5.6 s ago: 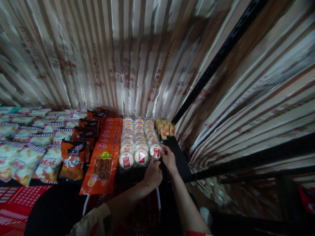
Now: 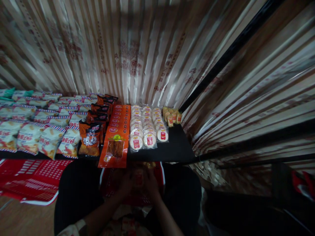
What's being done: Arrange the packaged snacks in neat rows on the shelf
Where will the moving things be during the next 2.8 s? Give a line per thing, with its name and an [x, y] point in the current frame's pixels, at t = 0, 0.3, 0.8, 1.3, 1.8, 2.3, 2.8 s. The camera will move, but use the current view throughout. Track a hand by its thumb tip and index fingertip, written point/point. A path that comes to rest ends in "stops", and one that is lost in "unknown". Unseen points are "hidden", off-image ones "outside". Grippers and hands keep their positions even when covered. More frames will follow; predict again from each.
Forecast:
round white wrapped cake with red label: [138, 178] [146, 177] [156, 170] [161, 160] [165, 153] [167, 145] [166, 141]
left hand: [135, 174]/[136, 173] [141, 177]/[142, 173] [151, 170]/[151, 166] [153, 163]/[154, 158] [157, 159]/[160, 153] [161, 155]/[162, 145] [163, 151]/[163, 141]
right hand: [145, 171]/[143, 168] [152, 169]/[149, 170] [161, 167]/[159, 162] [166, 159]/[164, 155] [170, 153]/[171, 149] [171, 147]/[177, 141] [169, 144]/[173, 139]

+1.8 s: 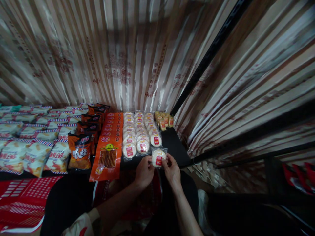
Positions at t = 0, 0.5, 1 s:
round white wrapped cake with red label: [158, 158] [160, 150] [159, 146]
left hand: [150, 165]/[153, 159] [155, 160]/[155, 150] [156, 156]/[156, 146]
right hand: [163, 158]/[165, 153] [164, 152]/[170, 145] [162, 149]/[166, 143]

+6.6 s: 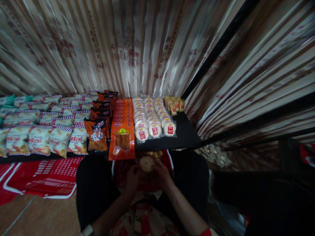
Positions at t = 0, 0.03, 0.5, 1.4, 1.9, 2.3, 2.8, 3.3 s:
round white wrapped cake with red label: [147, 163] [147, 163] [151, 161] [157, 160] [151, 161] [155, 163] [158, 149] [159, 141]
left hand: [140, 172]/[141, 168] [140, 172]/[141, 168] [145, 168]/[144, 167] [148, 165]/[150, 160] [149, 156]/[147, 156] [153, 158]/[153, 157] [151, 157]/[151, 149] [154, 151]/[156, 144]
right hand: [152, 166]/[152, 160] [152, 166]/[152, 159] [156, 164]/[156, 157] [163, 163]/[165, 164] [161, 169]/[158, 164] [159, 162]/[156, 158] [162, 150]/[162, 149] [162, 142]/[163, 140]

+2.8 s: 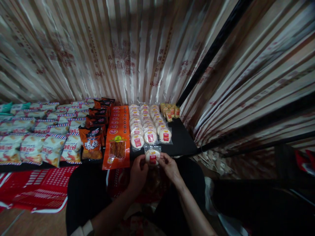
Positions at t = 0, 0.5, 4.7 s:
round white wrapped cake with red label: [153, 157] [154, 149] [153, 143]
left hand: [146, 165]/[146, 157] [149, 159]/[150, 151] unknown
right hand: [156, 158]/[157, 157] [157, 149]/[158, 148] [127, 170]/[124, 170]

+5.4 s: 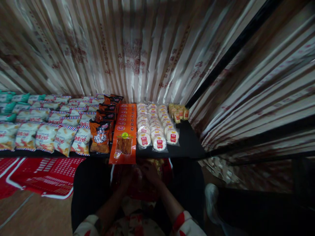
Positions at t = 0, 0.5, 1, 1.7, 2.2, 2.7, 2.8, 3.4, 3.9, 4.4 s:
round white wrapped cake with red label: [138, 173] [139, 175] [143, 173] [146, 161] [149, 156] [146, 151] [145, 150] [144, 146] stops
right hand: [141, 167]/[139, 169] [146, 170]/[143, 166] [149, 169]/[147, 164] [154, 165]/[152, 160] [157, 159]/[157, 152] [154, 153]/[157, 143] [152, 151]/[156, 141] [152, 148]/[153, 139] [153, 152]/[149, 147] [152, 152]/[149, 147]

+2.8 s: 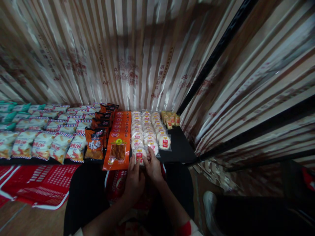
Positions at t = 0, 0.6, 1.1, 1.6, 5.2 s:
right hand: [144, 156]/[148, 147] [144, 153]/[145, 145] [145, 157]/[142, 152] [145, 157]/[141, 152] unknown

